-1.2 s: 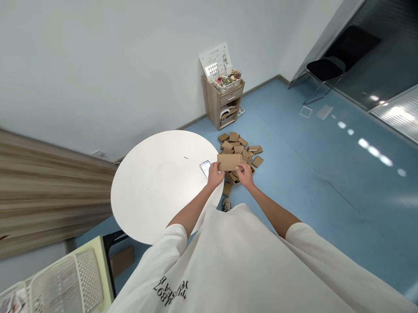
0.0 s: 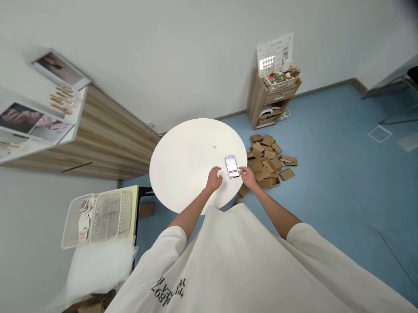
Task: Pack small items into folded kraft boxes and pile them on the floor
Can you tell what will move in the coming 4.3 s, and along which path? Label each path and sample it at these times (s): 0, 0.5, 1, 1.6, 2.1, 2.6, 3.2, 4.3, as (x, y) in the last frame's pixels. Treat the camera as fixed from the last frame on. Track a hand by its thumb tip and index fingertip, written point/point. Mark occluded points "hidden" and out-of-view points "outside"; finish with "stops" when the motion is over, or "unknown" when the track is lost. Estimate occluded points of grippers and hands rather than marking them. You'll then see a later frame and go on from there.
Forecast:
small clear plastic case: hidden hidden hidden hidden hidden hidden (103, 203) (110, 193)
left hand: (220, 177)/(222, 169) (193, 191)/(195, 182) (169, 202)/(171, 193) (164, 213)/(166, 205) (154, 206)/(157, 199) (109, 208)/(109, 200) (101, 209)/(100, 203) (108, 200)/(103, 192)
right hand: (241, 171)/(239, 168) (213, 184)/(211, 181) (186, 197)/(185, 194) (178, 201)/(176, 200) (164, 199)/(162, 197) (114, 200)/(113, 199) (106, 203)/(106, 200) (116, 193)/(115, 188)

